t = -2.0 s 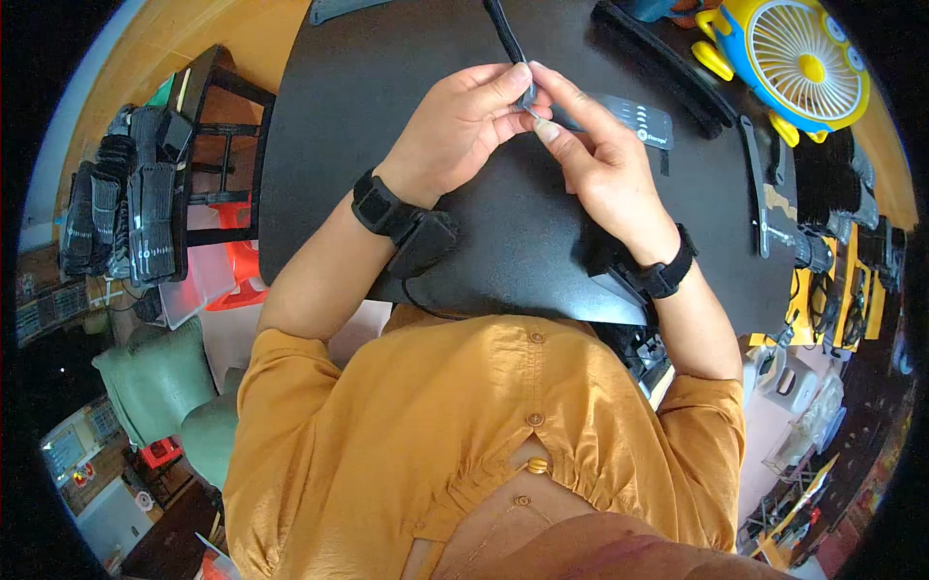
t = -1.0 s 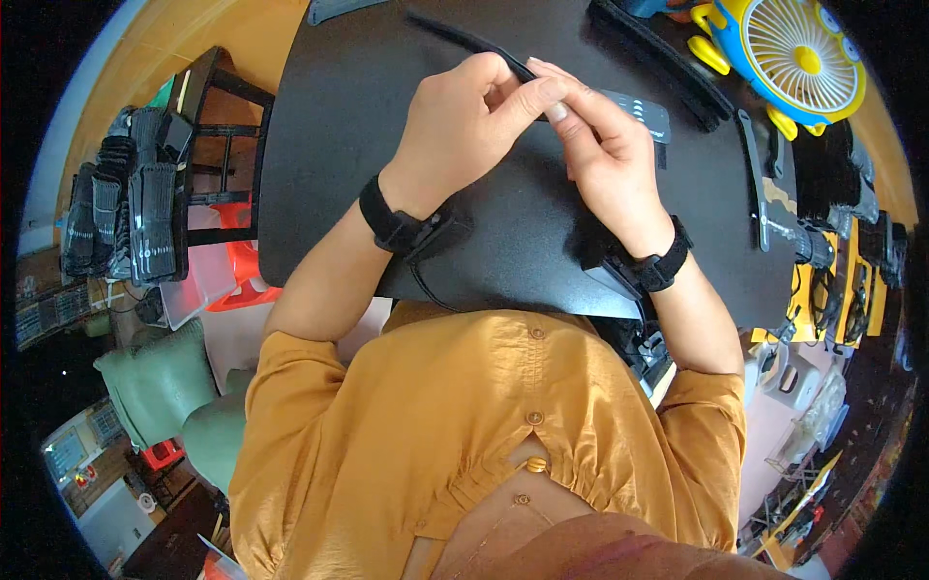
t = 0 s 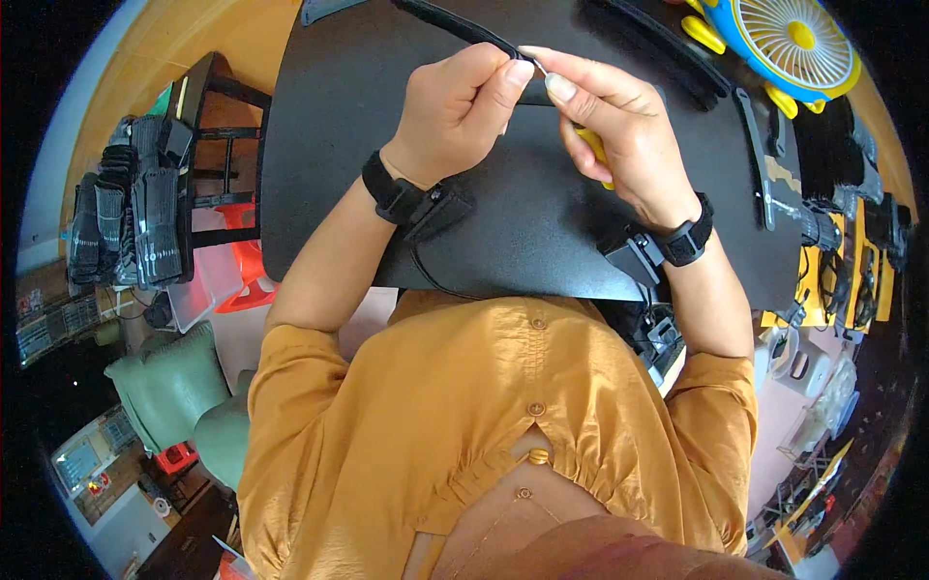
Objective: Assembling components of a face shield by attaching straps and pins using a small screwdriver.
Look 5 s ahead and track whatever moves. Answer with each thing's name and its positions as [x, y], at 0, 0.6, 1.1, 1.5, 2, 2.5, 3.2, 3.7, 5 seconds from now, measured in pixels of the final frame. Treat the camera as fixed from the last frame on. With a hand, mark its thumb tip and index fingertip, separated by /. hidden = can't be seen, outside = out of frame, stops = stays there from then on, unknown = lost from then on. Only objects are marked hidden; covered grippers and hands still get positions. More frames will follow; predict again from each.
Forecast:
yellow-handled small screwdriver: [581, 130] [612, 121] [636, 115] [605, 109] [827, 160] [723, 154] [704, 141] [700, 149] [693, 147]
stack of black hook-and-loop straps: [462, 26] [509, 2] [612, 30] [527, 16] [316, 68] [543, 110] [488, 44] [507, 53] [506, 51]
black strap with white logo: hidden hidden [616, 50] [541, 96] [769, 76] [598, 114] [588, 134] [577, 118] [575, 108]
left hand: [523, 75]/[521, 86] [513, 63]/[514, 78] [559, 106]/[560, 128] [553, 109]/[541, 103] [352, 93]/[371, 107] [526, 178]/[543, 167] [511, 108]/[523, 96] [494, 119]/[486, 116] [499, 105]/[476, 107]
right hand: [559, 85]/[528, 61] [550, 82]/[537, 49] [653, 32]/[629, 27] [560, 77]/[542, 81] [866, 136]/[860, 137] [738, 96]/[702, 80] [683, 101]/[664, 77] [661, 131]/[659, 130] [660, 119]/[665, 128]

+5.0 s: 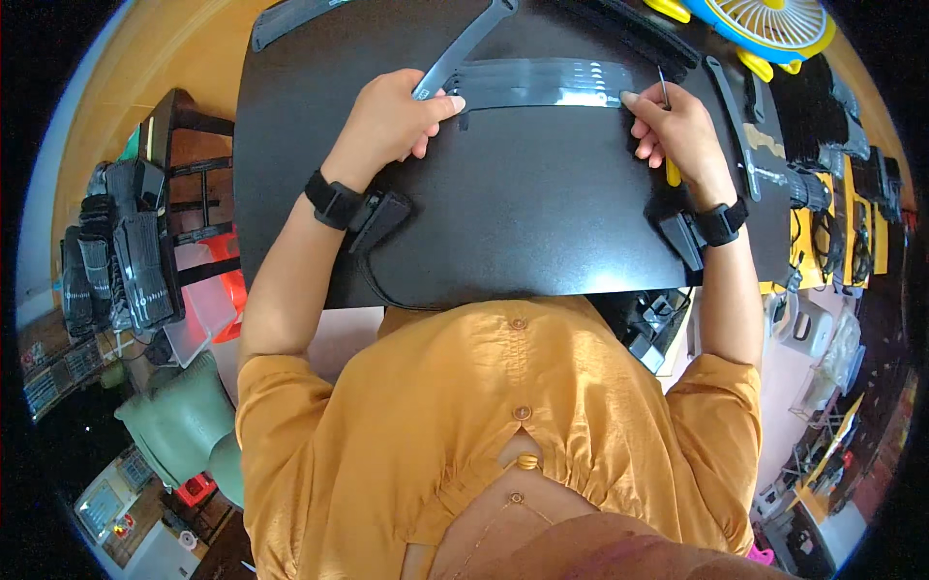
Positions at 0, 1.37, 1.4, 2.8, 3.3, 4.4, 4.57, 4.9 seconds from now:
yellow-handled small screwdriver: [668, 123] [497, 72] [494, 74] [489, 77] [496, 81] [493, 78] [492, 78] [526, 115]
stack of black hook-and-loop straps: [462, 48] [419, 10] [418, 11] [412, 13] [400, 18] [428, 30] stops
left hand: [461, 105]/[438, 109] [441, 45]/[483, 43] [440, 45]/[482, 44] [431, 42]/[477, 38] [436, 48]/[473, 45] [474, 58]/[458, 88] [468, 59]/[465, 84] [450, 57]/[460, 83]
right hand: [631, 98]/[636, 107] [506, 81]/[500, 85] [497, 91]/[497, 92] [509, 91]/[504, 88] [510, 95]/[497, 74] [509, 97]/[482, 61] stops

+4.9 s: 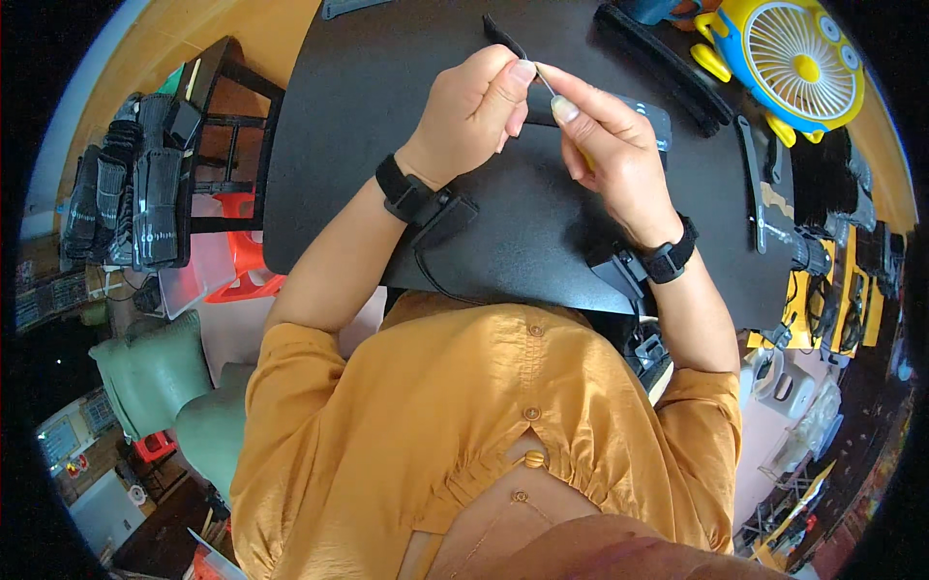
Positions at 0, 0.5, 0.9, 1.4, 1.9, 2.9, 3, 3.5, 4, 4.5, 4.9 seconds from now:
yellow-handled small screwdriver: [575, 136] [608, 120] [605, 123] [637, 89] [636, 103] [795, 168] [749, 161] [718, 157] [712, 148] [704, 166] [705, 167]
stack of black hook-and-loop straps: [505, 39] [535, 55] [514, 57] [577, 58] [576, 39] [368, 61] [398, 55] [483, 58] [469, 47] [493, 66] [508, 73]
black strap with white logo: hidden hidden hidden [585, 73] [597, 64] [740, 106] [701, 122] [622, 119] [602, 88] [587, 131] [587, 137]
left hand: [522, 69]/[522, 95] [542, 86]/[546, 120] [543, 96]/[540, 126] [547, 99]/[538, 114] [564, 105]/[572, 118] [390, 75]/[423, 89] [426, 74]/[463, 81] [517, 97]/[507, 137] [511, 74]/[506, 103] [506, 116]/[495, 127] [509, 128]/[485, 129]
right hand: [560, 112]/[541, 77] [557, 100]/[556, 83] [559, 95]/[559, 88] [607, 61]/[594, 69] [592, 70]/[578, 62] [840, 128]/[822, 107] [795, 97]/[763, 82] [719, 97]/[686, 85] [747, 105]/[676, 93] [673, 149]/[670, 156] [668, 151]/[672, 163]

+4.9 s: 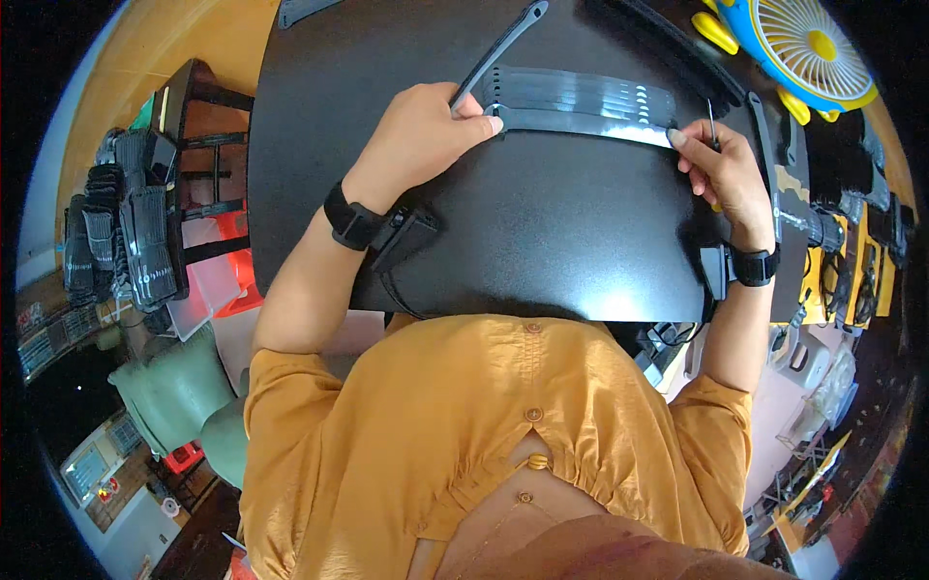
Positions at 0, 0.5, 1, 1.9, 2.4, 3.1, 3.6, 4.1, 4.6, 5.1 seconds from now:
yellow-handled small screwdriver: [716, 151] [710, 149] [703, 142] [648, 85] [532, 106] [530, 102] [530, 110] [532, 104] [530, 83] [526, 89]
stack of black hook-and-loop straps: [488, 61] [486, 59] [488, 58] [592, 68] [454, 32] [432, 35] [455, 47] [443, 58] [447, 51] [467, 44]
black strap with white logo: [584, 125] [580, 123] [580, 121] [652, 135] stops
left hand: [495, 123]/[469, 125] [491, 122]/[457, 126] [490, 120]/[458, 122] [548, 128]/[580, 152] [500, 79]/[512, 96] [480, 64]/[518, 63] [478, 66]/[524, 73] [478, 72]/[519, 84] [500, 68]/[515, 98] [511, 80]/[511, 98]
right hand: [675, 135]/[678, 146] [670, 134]/[675, 147] [666, 134]/[677, 144] [632, 27]/[613, 54] [558, 103]/[551, 116] [545, 118]/[539, 118] [544, 123]/[535, 121] [552, 110]/[541, 93] [540, 102]/[519, 66] [539, 103]/[514, 63]

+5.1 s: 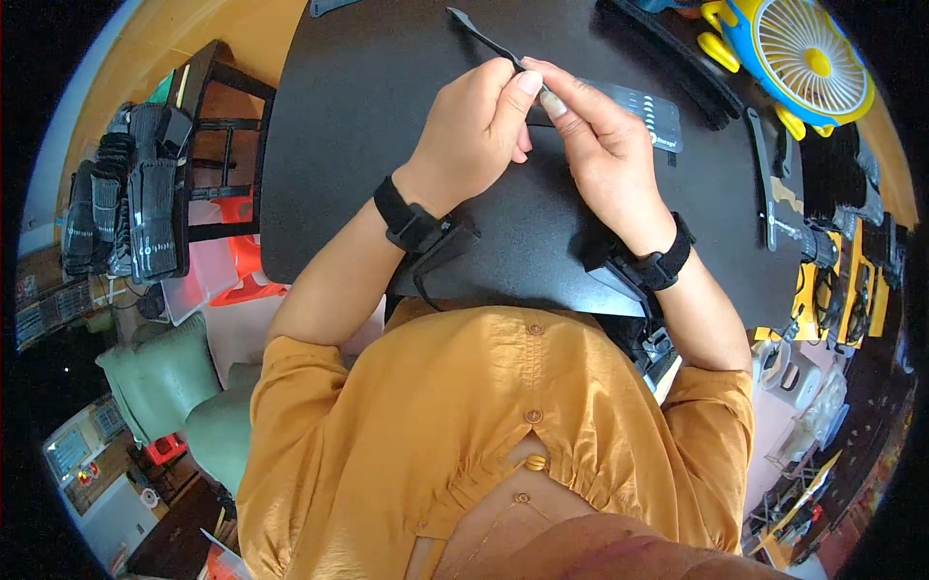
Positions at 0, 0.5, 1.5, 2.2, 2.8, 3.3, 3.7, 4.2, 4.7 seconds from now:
yellow-handled small screwdriver: [544, 90] [541, 92] [542, 92] [558, 85] [539, 104] [533, 98] [535, 97] [538, 95] [570, 142]
stack of black hook-and-loop straps: [493, 45] [472, 53] [450, 57] [487, 46] [465, 42] [465, 44] [483, 38] [459, 46] [450, 51]
left hand: [532, 81]/[529, 99] [528, 93]/[511, 105] [527, 83]/[517, 95] [497, 46]/[520, 85] [489, 57]/[529, 76] [493, 57]/[523, 88] [542, 89]/[505, 89] [522, 82]/[513, 86] [520, 76]/[516, 88]

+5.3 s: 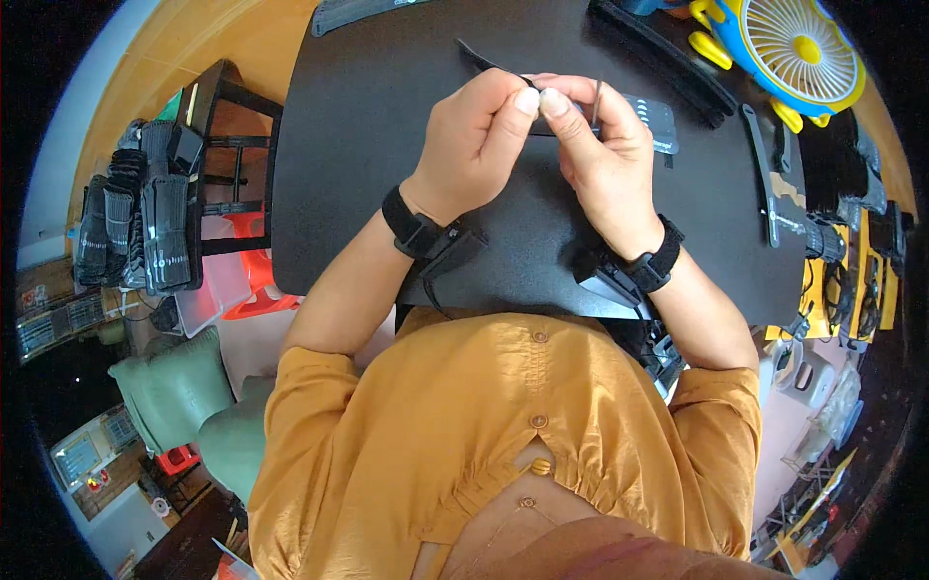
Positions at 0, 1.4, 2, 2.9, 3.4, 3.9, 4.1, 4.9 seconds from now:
yellow-handled small screwdriver: [595, 122] [622, 112] [673, 128] [694, 132] [704, 140] [714, 163] stops
stack of black hook-and-loop straps: [488, 65] [573, 55] [490, 89] [486, 74] [473, 74] [503, 98] [501, 95] [493, 91]
black strap with white logo: hidden [572, 92] [614, 73] [622, 109] [622, 93] [593, 145] stops
left hand: [523, 98]/[528, 112] [558, 142]/[553, 134] [508, 96]/[523, 103] [535, 98]/[556, 92] [521, 101]/[518, 110] [515, 141]/[494, 153] [514, 130]/[491, 139] [509, 132]/[480, 137]
right hand: [546, 102]/[539, 90] [579, 94]/[558, 83] [732, 56]/[697, 40] [743, 61]/[703, 43] [711, 66]/[673, 41] [674, 155]/[674, 155] [676, 157]/[678, 160] [669, 155]/[678, 167]

